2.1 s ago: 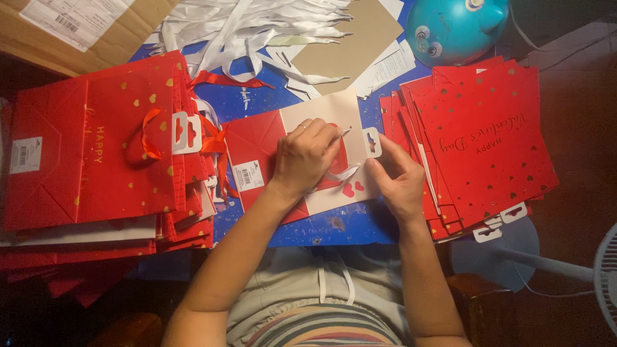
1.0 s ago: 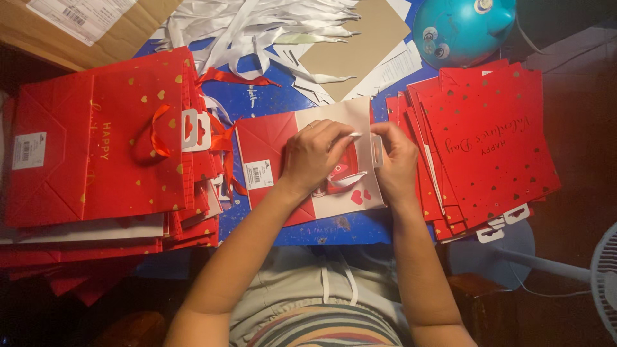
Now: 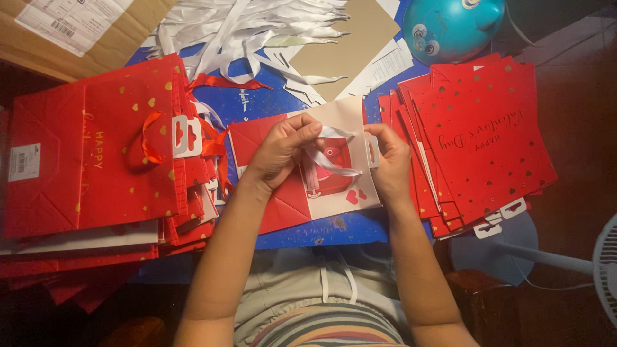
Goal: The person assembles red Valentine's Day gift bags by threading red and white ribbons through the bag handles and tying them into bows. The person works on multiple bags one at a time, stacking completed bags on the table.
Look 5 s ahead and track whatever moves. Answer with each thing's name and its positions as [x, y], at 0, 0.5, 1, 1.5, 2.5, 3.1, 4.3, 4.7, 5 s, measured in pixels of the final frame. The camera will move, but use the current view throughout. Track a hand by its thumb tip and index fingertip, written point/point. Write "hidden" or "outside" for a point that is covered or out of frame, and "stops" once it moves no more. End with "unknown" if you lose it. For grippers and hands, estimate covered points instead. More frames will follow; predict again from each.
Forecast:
cream and red gift bag with fish picture: [303, 166] [302, 164] [302, 165] [302, 164] [303, 163] [300, 166] [284, 163] [283, 160] [418, 90]
white ribbon handle: [310, 147] [305, 136] [318, 138] [325, 147] [341, 152] hidden [321, 169] [297, 154] [270, 138]
white ribbon handle: hidden hidden [371, 128] [380, 131] [413, 125] [398, 128] [343, 132] hidden hidden
left hand: [315, 125]/[319, 132] [299, 127]/[306, 117] [327, 138]/[326, 127] [330, 140]/[330, 135] [338, 139]/[335, 134] [373, 173]/[346, 150] [318, 147]/[302, 154] [365, 155]/[358, 150] [310, 107]/[319, 108]
right hand: [363, 135]/[359, 134] [371, 131]/[367, 132] [363, 141]/[362, 123] [364, 140]/[367, 125] [374, 138]/[375, 125] [371, 140]/[367, 129] [393, 160]/[397, 132] [357, 176]/[386, 129] [481, 163]/[537, 145]

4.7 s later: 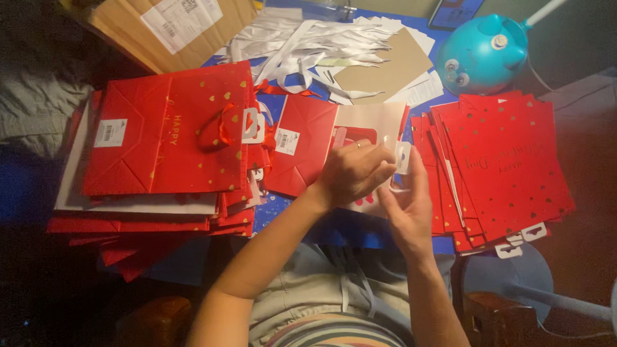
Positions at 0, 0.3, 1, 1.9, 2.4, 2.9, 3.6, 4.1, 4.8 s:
cream and red gift bag with fish picture: [333, 154] [451, 111] [246, 43] [207, 127] [215, 122] stops
white ribbon handle: [355, 142] [340, 123] [300, 72] [270, 108] [279, 101] stops
red Happy Valentine's Day gift bag: [507, 164] [507, 164] [507, 164] [507, 164] [507, 164] [496, 164] [419, 68] [326, 113] [314, 119]
white satin ribbon: [345, 93] [345, 93] [345, 93] [345, 93] [341, 98] [323, 91] [385, 87] [427, 85] [446, 109]
left hand: [395, 167]/[387, 163] [347, 121]/[354, 123] [336, 130]/[340, 127] [365, 139]/[364, 131] [361, 144]/[360, 139] [457, 233]/[479, 194] [330, 108]/[322, 79] [369, 149]/[376, 121] [362, 139]/[350, 121]
right hand: [381, 190]/[412, 150] [501, 188]/[556, 174] [281, 164]/[317, 91] [274, 160]/[273, 139] [360, 102]/[365, 100] [332, 99]/[333, 91] [356, 91]/[346, 82] [398, 76]/[404, 62] [381, 88]/[371, 76]

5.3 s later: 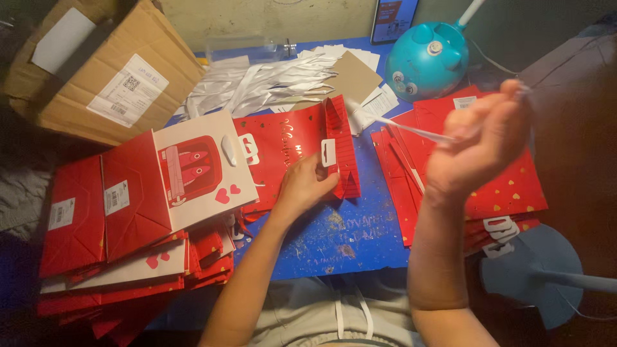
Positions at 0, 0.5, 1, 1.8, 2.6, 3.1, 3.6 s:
red Happy Valentine's Day gift bag: [292, 154] [300, 152] [305, 154] [306, 153] [310, 152] stops
white satin ribbon: [424, 133] [425, 165] [426, 171] [425, 167] [419, 160] [350, 161] [349, 166]
left hand: [336, 175]/[329, 163] [338, 182]/[334, 181] [344, 183]/[343, 182] [336, 163]/[333, 159] [350, 170]/[348, 159] [349, 161]/[341, 151] [355, 173]/[356, 153]
right hand: [512, 106]/[506, 89] [351, 171]/[355, 165] [356, 174]/[359, 169] [358, 173]/[358, 167] [366, 176]/[364, 169] [370, 171]/[371, 170] [370, 170]/[369, 168]

